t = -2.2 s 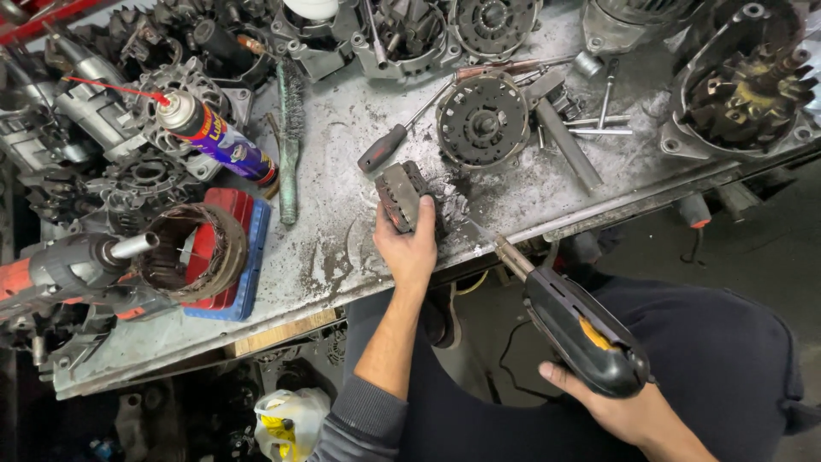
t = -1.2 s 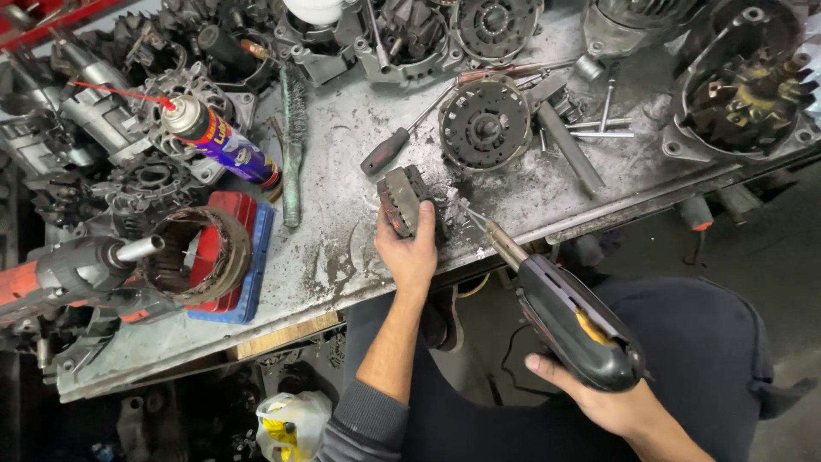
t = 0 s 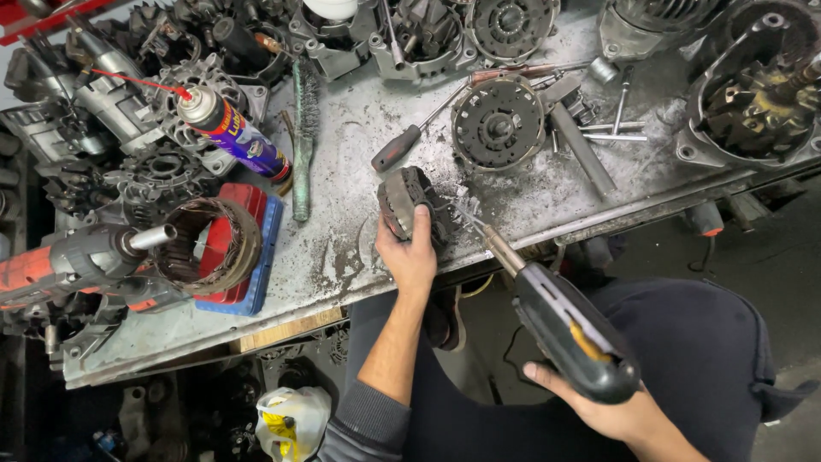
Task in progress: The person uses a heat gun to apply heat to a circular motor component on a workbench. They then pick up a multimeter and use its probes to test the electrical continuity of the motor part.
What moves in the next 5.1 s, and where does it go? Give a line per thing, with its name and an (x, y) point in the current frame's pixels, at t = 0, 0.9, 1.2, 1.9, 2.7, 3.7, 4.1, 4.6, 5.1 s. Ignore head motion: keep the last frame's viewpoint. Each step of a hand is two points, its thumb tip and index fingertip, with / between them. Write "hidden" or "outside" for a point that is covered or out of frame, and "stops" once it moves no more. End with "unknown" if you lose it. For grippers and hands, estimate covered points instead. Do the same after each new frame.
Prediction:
dark circular motor stator with wire leads: (412, 207) (410, 205) (411, 207) (410, 206) (412, 205) (412, 204) (406, 211) (384, 216) (374, 232)
black soldering gun with red label: (571, 329) (558, 343) (564, 339) (564, 339) (564, 340) (572, 331) (586, 330) (570, 324) (557, 335)
left hand: (421, 211)/(411, 204) (415, 214)/(407, 207) (415, 213)/(406, 208) (416, 212)/(410, 206) (421, 212)/(412, 207) (417, 206)/(409, 199) (376, 176)/(390, 187) (336, 188)/(358, 182) (323, 214)/(351, 208)
right hand: (535, 377)/(535, 331) (534, 380)/(533, 355) (538, 378)/(540, 361) (538, 378)/(541, 365) (539, 375)/(546, 367) (545, 371)/(549, 358) (553, 371)/(561, 333) (546, 371)/(554, 356) (531, 378)/(539, 367)

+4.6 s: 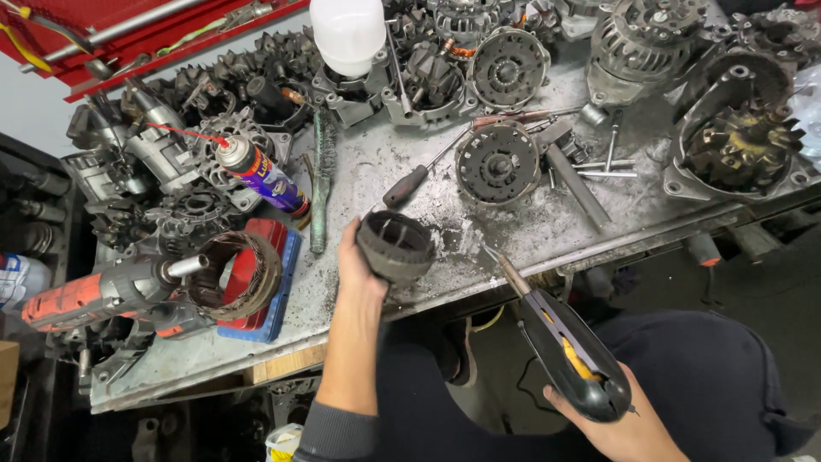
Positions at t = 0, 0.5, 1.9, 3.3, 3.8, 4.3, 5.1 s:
dark circular motor stator with wire leads: (396, 246) (387, 261) stops
black soldering gun with red label: (571, 350) (558, 360) (545, 343) stops
left hand: (354, 220)/(374, 215) (341, 244)/(366, 239) (340, 252)/(364, 238) (346, 259)/(369, 243) stops
right hand: (549, 396)/(556, 382) (533, 402)/(541, 391) (519, 398)/(513, 362) (523, 396)/(511, 366) (521, 400)/(516, 368) (522, 401)/(516, 362) (524, 396)/(516, 358)

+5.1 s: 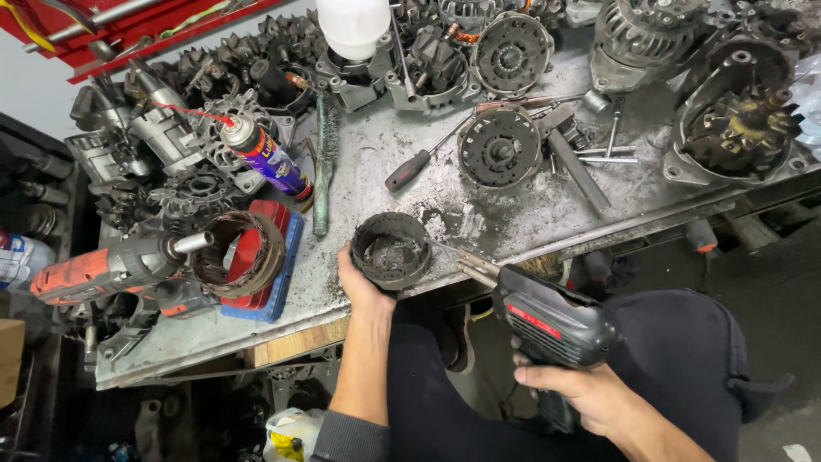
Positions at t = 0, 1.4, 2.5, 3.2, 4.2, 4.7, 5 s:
black soldering gun with red label: (549, 323) (547, 316) (553, 322) (536, 328) (510, 357) (505, 365) (505, 366)
right hand: (524, 377)/(517, 341) (522, 369)/(515, 338) (528, 376)/(523, 344) (520, 376)/(518, 343) (530, 379)/(526, 335) (527, 381)/(530, 335) (528, 382)/(534, 335)

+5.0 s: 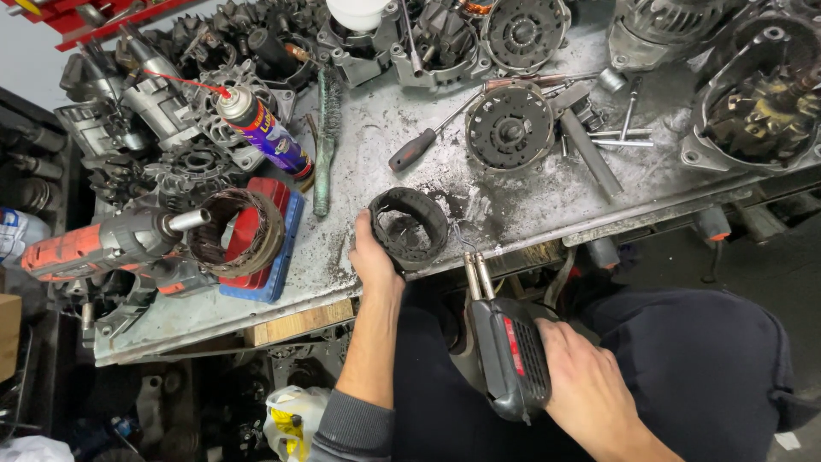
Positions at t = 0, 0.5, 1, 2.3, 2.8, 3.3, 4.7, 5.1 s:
black soldering gun with red label: (509, 353) (511, 351) (512, 351) (520, 352) (517, 351) (512, 350) (522, 347) (532, 344)
right hand: (533, 369)/(540, 322) (535, 370)/(542, 322) (536, 369)/(543, 320) (544, 368)/(550, 320) (540, 370)/(552, 318) (539, 366)/(546, 319) (547, 365)/(553, 314) (555, 371)/(549, 323)

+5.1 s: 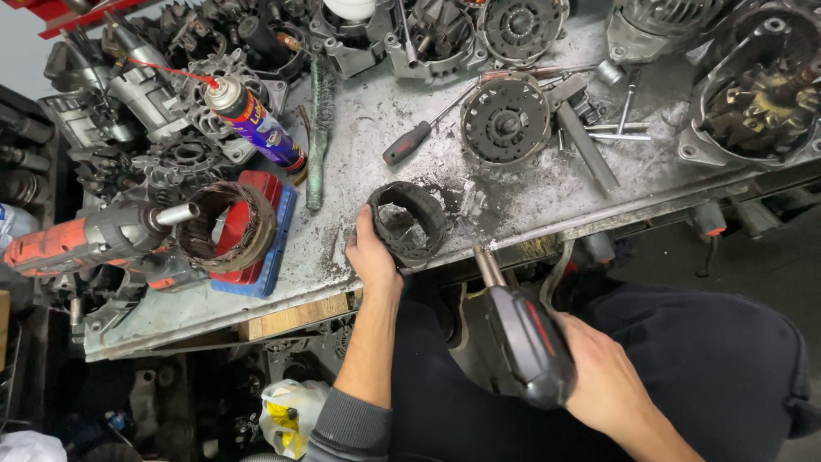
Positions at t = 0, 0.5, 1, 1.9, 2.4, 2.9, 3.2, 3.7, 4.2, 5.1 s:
dark circular motor stator with wire leads: (407, 223) (403, 222) (399, 220) (397, 231) (395, 234) (390, 235) (388, 233) (360, 238) (335, 250) (299, 369)
black soldering gun with red label: (527, 341) (552, 317) (599, 320) (648, 360) (653, 367) (652, 371) (653, 378) (665, 349) (600, 292) (410, 225)
left hand: (361, 212)/(378, 214) (353, 212)/(373, 204) (344, 212)/(365, 207) (334, 213)/(355, 233) (329, 217)/(353, 234) (324, 218)/(348, 237) (322, 218)/(347, 233) (299, 230)/(326, 211) (264, 227)/(296, 217) (237, 365)/(256, 361)
right hand: (549, 368)/(543, 321) (535, 360)/(539, 336) (555, 363)/(555, 320) (598, 387)/(573, 348) (605, 390)/(578, 352) (604, 391)/(577, 354) (605, 393)/(579, 355) (605, 364)/(584, 332) (539, 296)/(571, 259) (451, 246)/(462, 203)

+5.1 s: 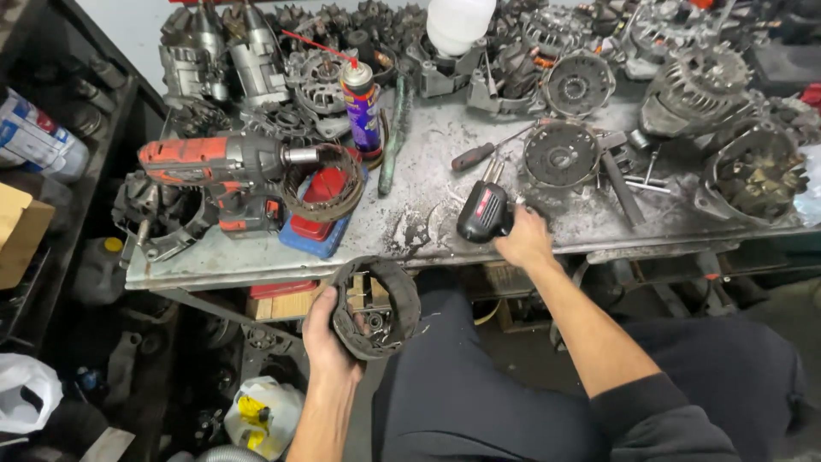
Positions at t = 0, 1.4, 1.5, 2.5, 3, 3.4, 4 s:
dark circular motor stator with wire leads: (375, 308) (369, 324) stops
left hand: (325, 291)/(337, 295) (329, 300)/(328, 314) stops
right hand: (500, 244)/(514, 212) (474, 355)/(481, 296) (472, 357)/(472, 335) (466, 354)/(463, 329) (475, 349)/(471, 338) (472, 364)/(466, 347) (478, 373)/(469, 354)

